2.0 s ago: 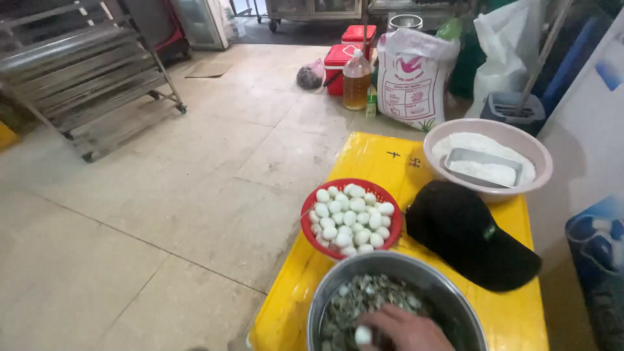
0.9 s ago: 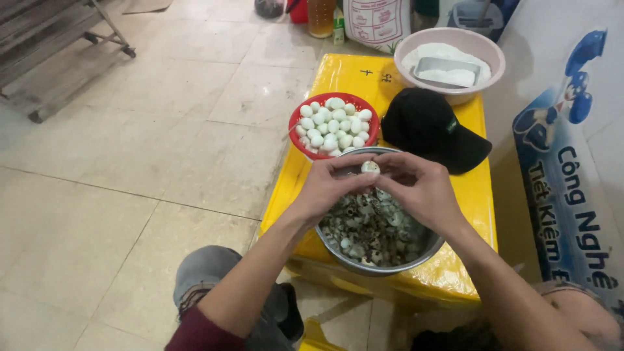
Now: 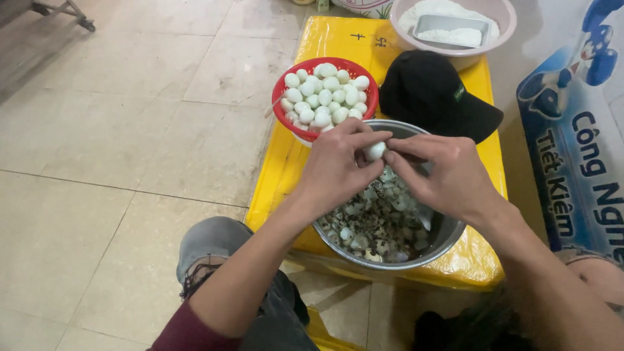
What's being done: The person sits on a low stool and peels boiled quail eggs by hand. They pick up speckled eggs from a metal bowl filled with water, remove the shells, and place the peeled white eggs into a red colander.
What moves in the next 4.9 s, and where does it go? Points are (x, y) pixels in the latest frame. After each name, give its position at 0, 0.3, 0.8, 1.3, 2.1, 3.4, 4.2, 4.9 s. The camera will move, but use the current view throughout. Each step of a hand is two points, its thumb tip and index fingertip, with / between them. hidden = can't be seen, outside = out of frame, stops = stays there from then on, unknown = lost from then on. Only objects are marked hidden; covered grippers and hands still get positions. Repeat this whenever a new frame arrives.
left hand: (380, 160)/(391, 135) (378, 165)/(386, 141) (389, 164)/(393, 132) (385, 155)/(386, 127) (390, 166)/(390, 135) (384, 140)/(379, 138) (390, 150)/(382, 147) (390, 144)/(386, 143)
right hand: (387, 160)/(382, 145) (386, 161)/(383, 151) (408, 150)/(403, 148) (417, 143)/(414, 141) (406, 151)/(402, 152) (388, 155)/(384, 148) (389, 162)/(385, 156) (390, 161)/(386, 158)

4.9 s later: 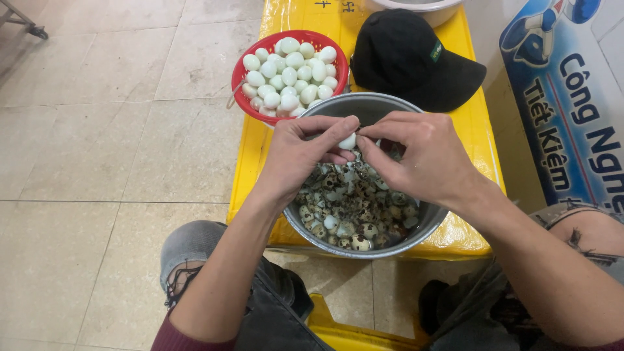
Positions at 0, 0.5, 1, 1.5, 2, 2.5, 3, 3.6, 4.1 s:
quail egg: (347, 140) (348, 141) (351, 143) (350, 132) (324, 122) (367, 144) (392, 173) hidden hidden
left hand: (358, 121)/(357, 120) (359, 125)/(358, 121) (362, 130)/(359, 122) (357, 134)/(355, 102) (315, 103)/(334, 83) (334, 126)/(338, 137) (329, 179)/(334, 178) (325, 188)/(346, 182) (358, 177)/(359, 168)
right hand: (360, 141)/(356, 137) (360, 142)/(357, 137) (362, 139)/(362, 137) (374, 125)/(372, 122) (384, 129)/(377, 127) (368, 157)/(370, 142) (385, 180)/(392, 161) (364, 145)/(374, 146) (400, 194)/(399, 192)

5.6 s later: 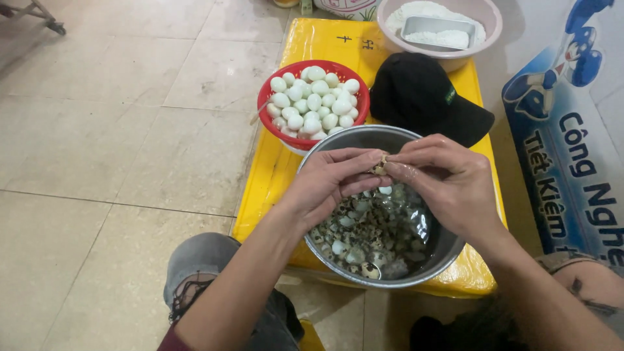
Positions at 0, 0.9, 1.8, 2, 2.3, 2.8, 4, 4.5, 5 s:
quail egg: (380, 167) (387, 173) (393, 175) (393, 175) (395, 175) (392, 175) (384, 166) (384, 177) (382, 182)
left hand: (376, 158)/(386, 155) (386, 164)/(389, 164) (394, 174)/(394, 165) (393, 175)/(393, 166) (392, 177)/(398, 160) (395, 174)/(395, 161) (398, 180)/(401, 157) (394, 182)/(399, 171) (390, 186)/(397, 174)
right hand: (390, 171)/(392, 161) (401, 175)/(403, 171) (404, 179)/(402, 176) (406, 178)/(406, 177) (412, 171)/(412, 169) (405, 180)/(400, 174) (402, 171)/(398, 167) (397, 180)/(394, 175) (395, 184)/(393, 178)

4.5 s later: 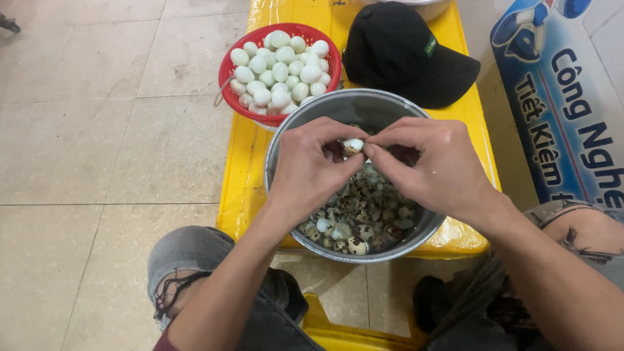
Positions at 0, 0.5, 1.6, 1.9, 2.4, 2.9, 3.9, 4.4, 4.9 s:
left hand: (365, 151)/(370, 139) (362, 156)/(369, 142) (366, 154)/(370, 136) (364, 155)/(371, 135) (372, 158)/(372, 126) (369, 157)/(369, 128) (365, 158)/(365, 143) (371, 158)/(372, 121) (362, 157)/(363, 143)
right hand: (366, 150)/(364, 144) (366, 154)/(364, 147) (368, 149)/(366, 142) (370, 151)/(368, 146) (382, 144)/(376, 145) (370, 147)/(367, 139) (374, 152)/(372, 150) (382, 141)/(388, 146) (367, 152)/(364, 147)

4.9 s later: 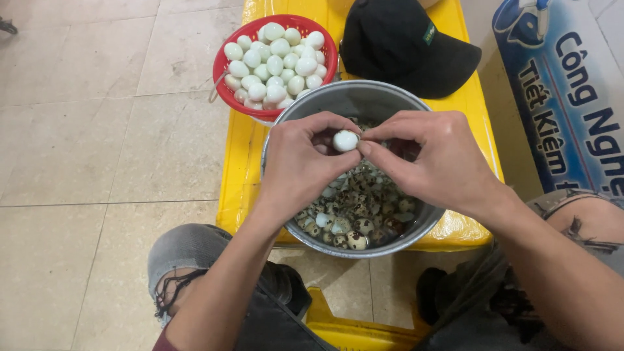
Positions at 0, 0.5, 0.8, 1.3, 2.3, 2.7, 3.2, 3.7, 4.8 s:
quail egg: (345, 141) (349, 145) (349, 140) (350, 131) (348, 124) (336, 108) (325, 103) (344, 132) (340, 118)
left hand: (360, 151)/(360, 136) (361, 153)/(363, 140) (369, 152)/(367, 132) (369, 149)/(367, 117) (363, 149)/(363, 110) (342, 124)/(348, 88) (342, 124)/(331, 88) (362, 141)/(363, 117) (337, 111)/(345, 103)
right hand: (364, 146)/(361, 140) (367, 145)/(364, 142) (374, 140)/(371, 141) (378, 139)/(382, 141) (387, 130)/(382, 129) (392, 136)/(385, 138) (371, 150)/(370, 146) (363, 140)/(362, 129) (393, 121)/(388, 123)

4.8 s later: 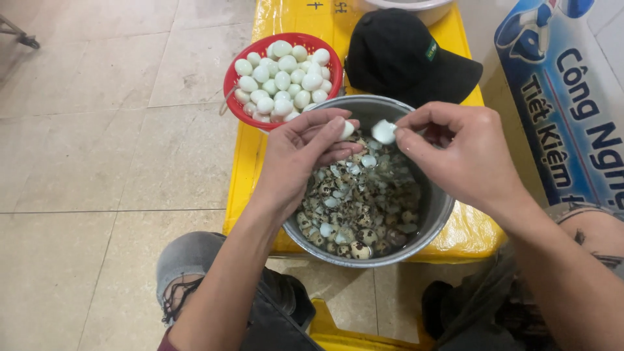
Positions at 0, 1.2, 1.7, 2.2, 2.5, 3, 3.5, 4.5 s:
quail egg: hidden hidden hidden (355, 150) (355, 133) (345, 132) (349, 142) (359, 146)
left hand: (342, 123)/(350, 116) (351, 177)/(346, 174) (345, 161)/(334, 164) (345, 133)/(359, 147) (348, 129)/(360, 125) (342, 117)/(346, 137) (350, 119)/(350, 147) (359, 134)/(362, 138)
right hand: (396, 133)/(391, 135) (392, 155)/(396, 157) (399, 163)/(405, 166) (362, 165)/(356, 142) (361, 150)/(349, 119) (365, 140)/(361, 121) (364, 139)/(362, 131) (371, 148)/(369, 140)

